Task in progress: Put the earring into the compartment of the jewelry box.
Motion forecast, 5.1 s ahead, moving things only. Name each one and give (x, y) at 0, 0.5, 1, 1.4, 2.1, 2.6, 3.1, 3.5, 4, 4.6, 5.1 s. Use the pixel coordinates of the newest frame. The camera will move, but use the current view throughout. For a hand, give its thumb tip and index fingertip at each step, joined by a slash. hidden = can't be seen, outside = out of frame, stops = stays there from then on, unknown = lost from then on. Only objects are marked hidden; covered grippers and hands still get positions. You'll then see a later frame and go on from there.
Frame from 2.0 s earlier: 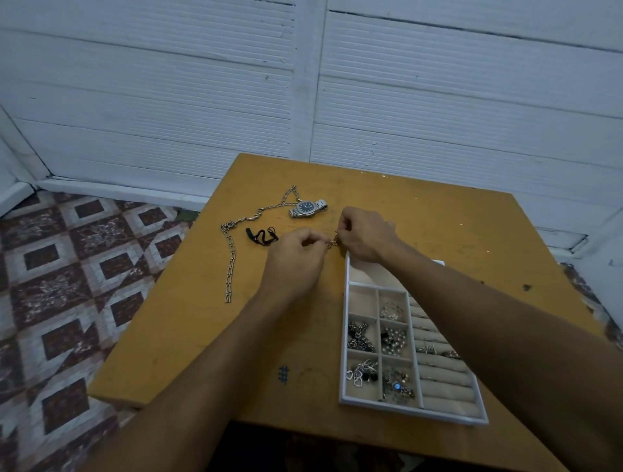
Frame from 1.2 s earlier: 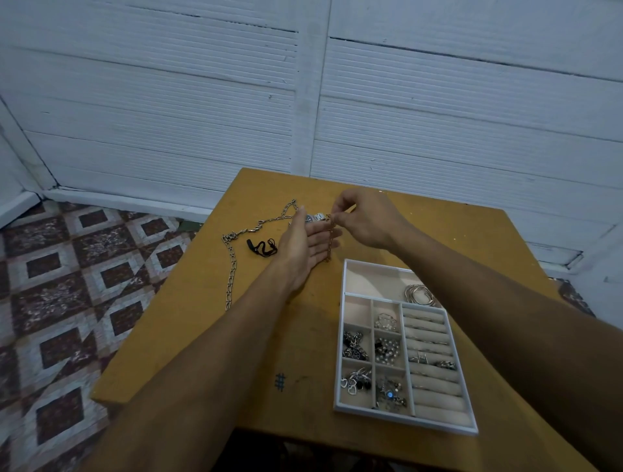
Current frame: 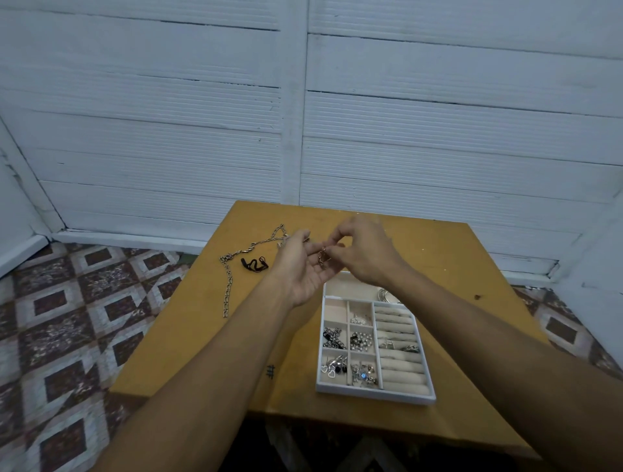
short gold chain earring: (324, 259) (334, 308) (333, 330) (337, 336) stops
black looped jewelry piece: (254, 265) (254, 265) (254, 265) (254, 265) (254, 265) (254, 265) (262, 273) (274, 263) (322, 281) (332, 308) (329, 312)
left hand: (313, 232)/(337, 245) (322, 277)/(339, 293) (329, 296)/(341, 311) (330, 297)/(337, 304) (271, 280)/(279, 279) (249, 274)/(258, 269) (256, 287)/(265, 282) (279, 288)/(285, 292) (324, 315)/(324, 311) (324, 317)/(323, 295) (325, 318)/(323, 296)
right hand: (325, 248)/(326, 251) (336, 291)/(336, 292) (344, 323)/(342, 330) (346, 326)/(344, 329) (303, 273)/(296, 267) (263, 268)/(260, 249) (273, 276)/(273, 280) (286, 267)/(284, 270) (336, 286)/(327, 274) (343, 310)/(323, 296) (343, 311)/(329, 314)

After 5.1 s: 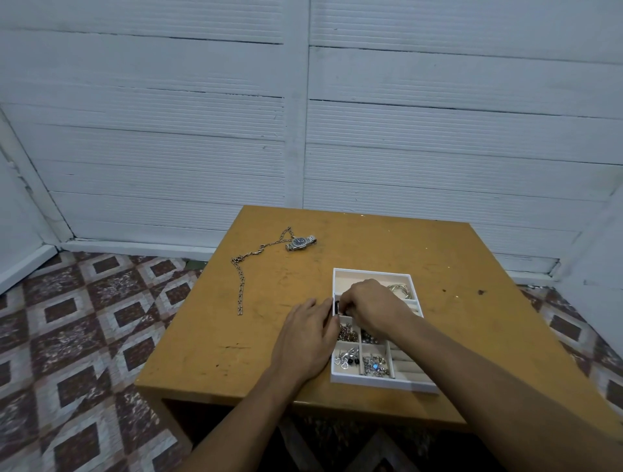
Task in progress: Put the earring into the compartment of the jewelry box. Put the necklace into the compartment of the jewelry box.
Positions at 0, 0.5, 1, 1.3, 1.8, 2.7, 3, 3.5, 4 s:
long silver chain necklace: (242, 259) (242, 259) (242, 259) (242, 259) (242, 279) (234, 269) (225, 270) (232, 217) (249, 193)
left hand: (336, 313)/(333, 292) (336, 312)/(336, 294) (274, 298)/(272, 292) (250, 288)/(237, 285) (227, 292)/(227, 294) (214, 290)/(214, 301) (213, 253)/(216, 266) (166, 204)/(176, 205) (201, 212)/(196, 228)
right hand: (352, 307)/(339, 310) (345, 302)/(333, 301) (314, 299)/(305, 288) (278, 274)/(261, 260) (239, 259)/(227, 256) (244, 238)/(244, 239) (239, 264)/(217, 260) (246, 223)/(245, 231) (256, 189)/(255, 200)

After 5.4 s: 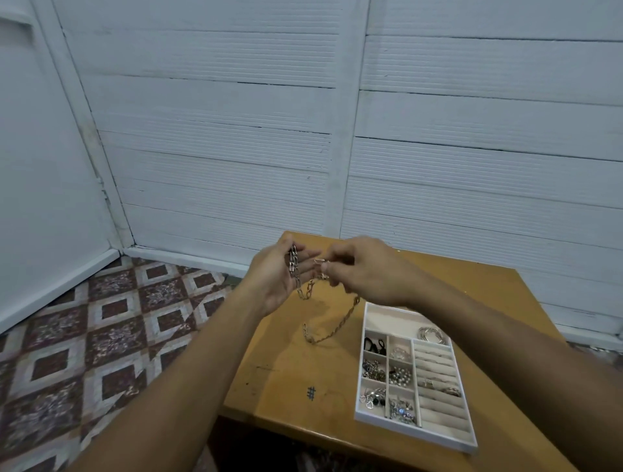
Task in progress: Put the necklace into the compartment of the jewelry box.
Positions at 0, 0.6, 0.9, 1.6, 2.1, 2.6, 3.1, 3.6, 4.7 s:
long silver chain necklace: (308, 285) (319, 290) (309, 280) (272, 251) (328, 297) (325, 303) (302, 272) (333, 294) (379, 324)
left hand: (291, 236)/(309, 248) (319, 253)/(341, 268) (302, 252)/(316, 259) (254, 230)/(262, 227) (331, 264)/(343, 274) (322, 267)/(332, 274) (286, 252)/(297, 248) (327, 261)/(344, 268) (392, 258)/(412, 312)
right hand: (319, 262)/(322, 275) (323, 240)/(321, 246) (316, 252)/(319, 253) (337, 316)/(341, 328) (323, 260)/(330, 265) (325, 255)/(343, 266) (338, 297)/(341, 308) (352, 299)/(358, 296) (385, 321)/(387, 311)

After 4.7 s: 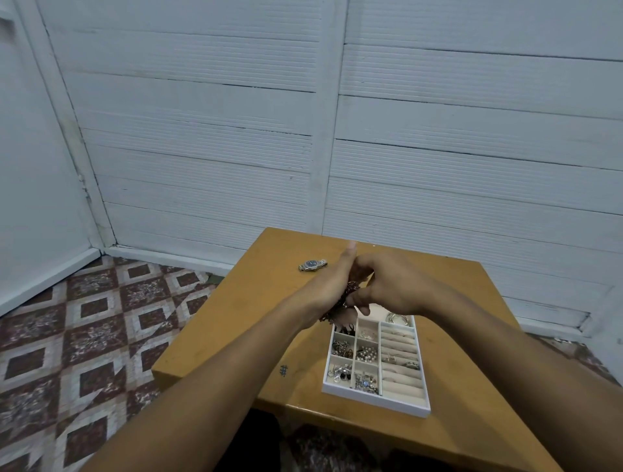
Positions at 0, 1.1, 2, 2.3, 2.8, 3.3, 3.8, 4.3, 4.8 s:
long silver chain necklace: (343, 300) (361, 290) (366, 309) stops
left hand: (354, 241)/(372, 290) (367, 273)/(373, 284) (358, 304)/(355, 303) (355, 306)/(356, 300) (357, 305)/(351, 295) (354, 297)/(345, 289) (361, 304)/(353, 295) stops
right hand: (348, 298)/(350, 289) (378, 280)/(380, 276) (374, 306)/(371, 303) (372, 307)/(370, 305) (369, 304)/(369, 299) (373, 300)/(377, 301) (369, 299)/(376, 302) (370, 300)/(378, 300) (372, 299)/(373, 299)

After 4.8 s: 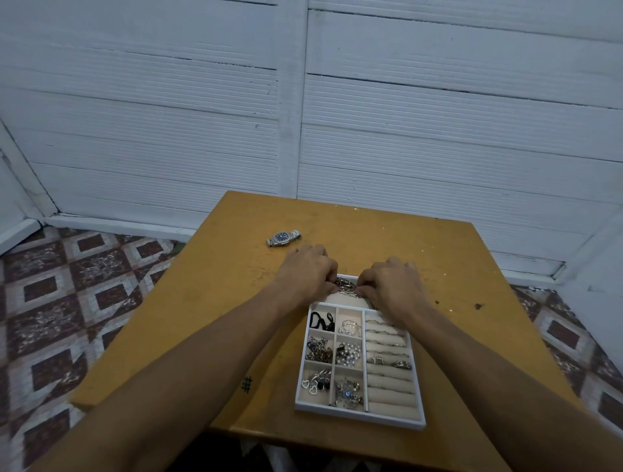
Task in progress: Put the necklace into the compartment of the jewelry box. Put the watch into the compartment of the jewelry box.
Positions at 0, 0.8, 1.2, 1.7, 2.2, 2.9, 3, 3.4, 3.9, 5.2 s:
silver wristwatch: (283, 237) (283, 237) (283, 237) (278, 241) (279, 244) (338, 282) (341, 283) (347, 294) (346, 297) (342, 295)
left hand: (339, 284)/(334, 276) (321, 279)/(318, 277) (309, 309)/(311, 303) (309, 321)/(305, 305) (308, 322)/(306, 314) (324, 280)/(325, 265) (329, 279)/(335, 267) (337, 288)/(330, 294) (333, 290)/(321, 291) (325, 297)/(320, 295)
right hand: (354, 281)/(355, 279) (352, 271)/(351, 276) (313, 244)/(308, 236) (274, 236)/(277, 231) (273, 249)/(279, 245) (341, 279)/(341, 281) (344, 282)/(343, 285) (344, 287)/(341, 289) (344, 294)/(341, 287) (357, 294)/(354, 287)

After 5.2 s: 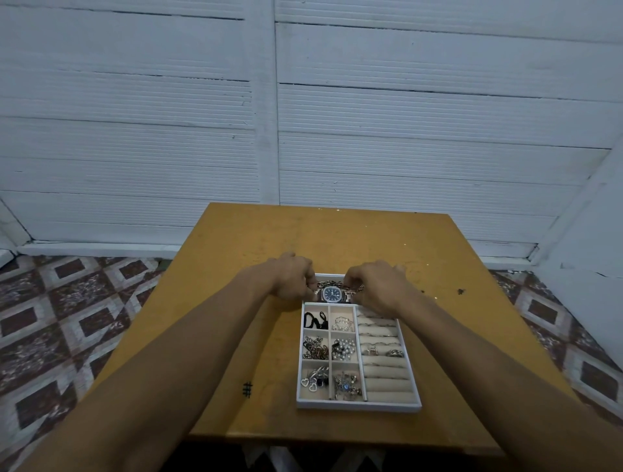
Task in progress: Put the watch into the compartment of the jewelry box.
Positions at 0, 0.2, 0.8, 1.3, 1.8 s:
white jewelry box: (355, 341) (355, 341) (355, 341) (355, 340) (348, 301)
left hand: (317, 297)/(311, 296) (318, 293)/(311, 296) (317, 301)/(308, 281) (306, 354)/(305, 327) (303, 304)/(304, 289)
right hand: (347, 291)/(343, 284) (348, 291)/(345, 290) (376, 302)/(369, 278) (409, 374)/(401, 345) (396, 320)/(390, 301)

